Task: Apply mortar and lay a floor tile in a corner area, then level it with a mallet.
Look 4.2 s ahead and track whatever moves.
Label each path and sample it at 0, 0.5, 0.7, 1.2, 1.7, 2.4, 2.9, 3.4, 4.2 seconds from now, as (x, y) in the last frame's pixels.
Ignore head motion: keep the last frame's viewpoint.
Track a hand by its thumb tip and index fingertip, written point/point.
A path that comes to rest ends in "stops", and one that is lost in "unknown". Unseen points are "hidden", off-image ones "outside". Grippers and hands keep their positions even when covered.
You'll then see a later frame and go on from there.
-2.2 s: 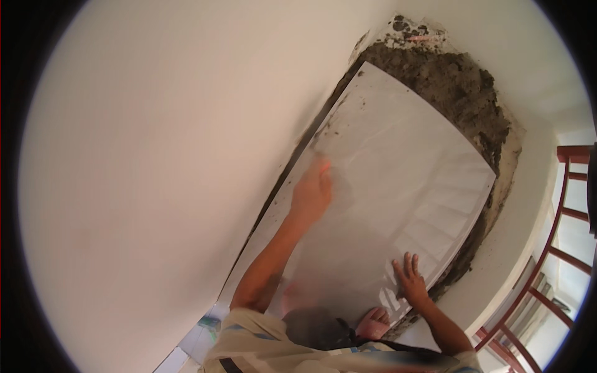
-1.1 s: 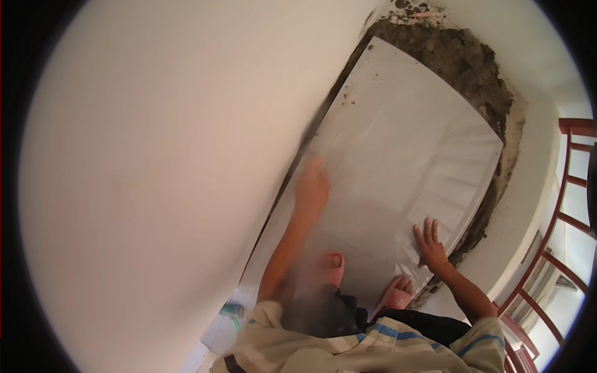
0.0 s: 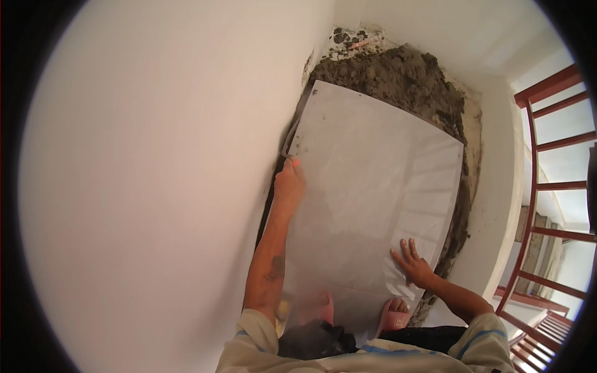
trowel with orange handle: (288, 155) (292, 134) (301, 115) (383, 67) (297, 116) (315, 220) (292, 289) (277, 314) (273, 323)
left hand: (295, 167)/(291, 163) (306, 144)/(296, 140) (312, 124)/(302, 123) (384, 83)/(381, 80) (315, 130)/(304, 122) (319, 244)/(305, 232) (297, 310)/(281, 301) (289, 328)/(275, 326) (288, 336)/(277, 336)
right hand: (407, 284)/(392, 254) (407, 287)/(390, 256) (407, 283)/(389, 255) (404, 281)/(386, 253) (406, 283)/(387, 253) (395, 275)/(383, 250) (285, 261)/(267, 259) (348, 100)/(349, 90) (282, 200)/(282, 197)

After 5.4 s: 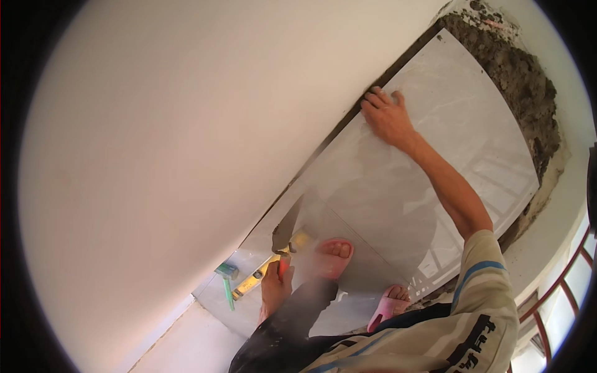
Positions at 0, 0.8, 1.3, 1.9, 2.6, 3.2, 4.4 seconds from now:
trowel with orange handle: (282, 249) (269, 276) (274, 267) (272, 253) (278, 252) (269, 242) (345, 170)
left hand: (290, 268)/(281, 264) (284, 290)/(279, 288) (291, 280)/(284, 274) (284, 269)/(277, 267) (286, 269)/(278, 264) (282, 254)/(271, 249) (332, 174)/(325, 149)
right hand: (370, 110)/(369, 102) (310, 174)/(308, 165) (310, 181)/(305, 171) (341, 147)/(342, 143) (425, 63)/(426, 52) (404, 134)/(420, 112) (406, 197)/(434, 190)

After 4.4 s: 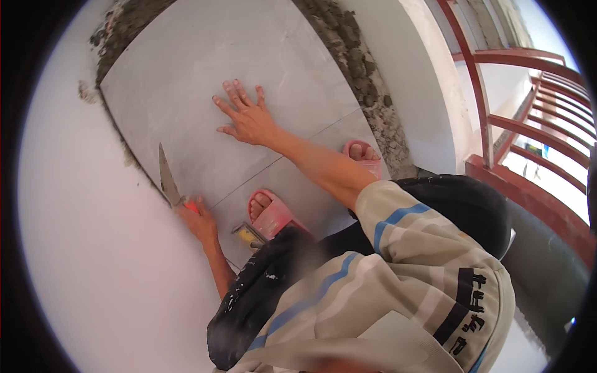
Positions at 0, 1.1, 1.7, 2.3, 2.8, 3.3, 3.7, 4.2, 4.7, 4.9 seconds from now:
trowel with orange handle: (177, 199) (239, 96) (302, 24) (280, 45) stops
rubber mallet with green handle: (287, 315) (287, 315) (287, 315) (287, 315) (287, 315) (287, 315) (287, 315) (279, 316) (165, 240) (125, 186)
left hand: (200, 198)/(181, 200) (259, 118)/(249, 115) (296, 47)/(292, 43) (207, 178)/(178, 185) (241, 239)/(229, 238) (297, 306)/(286, 300) (316, 296)/(305, 309) (299, 309)/(295, 315) (220, 253)/(221, 254) (164, 202)/(175, 206)
right hand: (219, 133)/(214, 104) (342, 109)/(360, 100) (350, 115)/(361, 109) (260, 152)/(245, 121) (232, 195)/(195, 179) (198, 215)/(173, 211) (220, 192)/(194, 177) (157, 166)/(139, 144) (176, 135)/(163, 112) (185, 156)/(170, 127)

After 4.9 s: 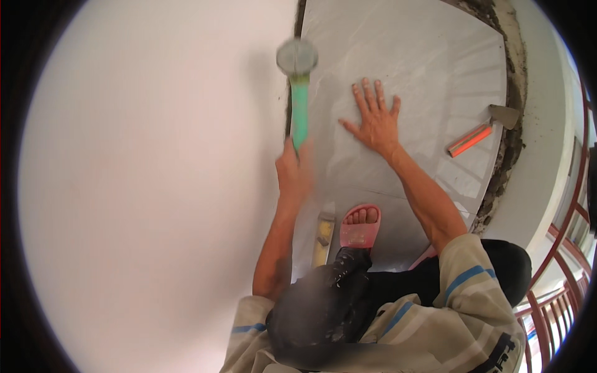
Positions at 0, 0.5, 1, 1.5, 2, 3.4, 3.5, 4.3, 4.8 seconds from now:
rubber mallet with green handle: (299, 93) (303, 45) (297, 128) (290, 143) (291, 155) (308, 165) (295, 188) hidden hidden
left hand: (305, 139)/(306, 149) (315, 77)/(309, 89) (301, 159)/(299, 168) (287, 166)/(295, 184) (290, 186)/(294, 202) (308, 194)/(304, 200) (296, 214)/(290, 221) (305, 222)/(292, 210) (331, 186)/(300, 168)
right hand: (345, 117)/(356, 85) (345, 148)/(344, 105) (339, 152)/(344, 115) (296, 197)/(286, 180) (347, 177)/(328, 129) (459, 197)/(481, 189) (427, 205)/(448, 189) (325, 197)/(323, 176) (463, 202)/(480, 206)

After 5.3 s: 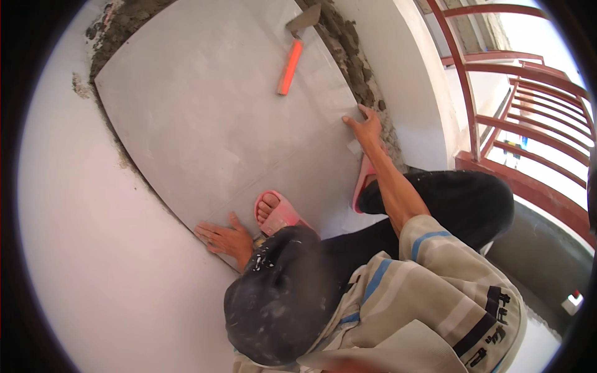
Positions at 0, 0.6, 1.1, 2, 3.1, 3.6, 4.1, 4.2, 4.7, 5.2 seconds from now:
trowel with orange handle: (298, 44) (298, 49) (291, 56) outside (115, 6) outside outside outside (153, 8) (141, 12)
left hand: (232, 210)/(199, 224) (315, 98)/(288, 73) (288, 84)/(278, 76) outside (120, 10)/(109, 28) (158, 12)/(151, 12) outside outside (156, 16)/(146, 33) (151, 16)/(137, 34)
right hand: (345, 117)/(361, 105) (353, 124)/(360, 114) outside outside outside unknown

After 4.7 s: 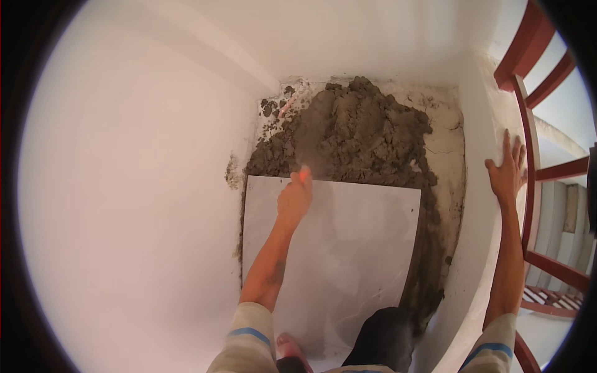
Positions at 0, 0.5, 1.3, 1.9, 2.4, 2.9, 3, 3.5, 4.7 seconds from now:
trowel with orange handle: (307, 163) (297, 155) (321, 180) (358, 164) (407, 118) (321, 132) (315, 133) (331, 144) (257, 114)
left hand: (307, 175)/(295, 179) (304, 169)/(289, 171) (329, 196)/(314, 201) (365, 171)/(352, 182) (409, 123)/(396, 132) (323, 133)/(315, 147) (318, 134)/(311, 148) (331, 147)/(324, 160) (263, 114)/(271, 121)

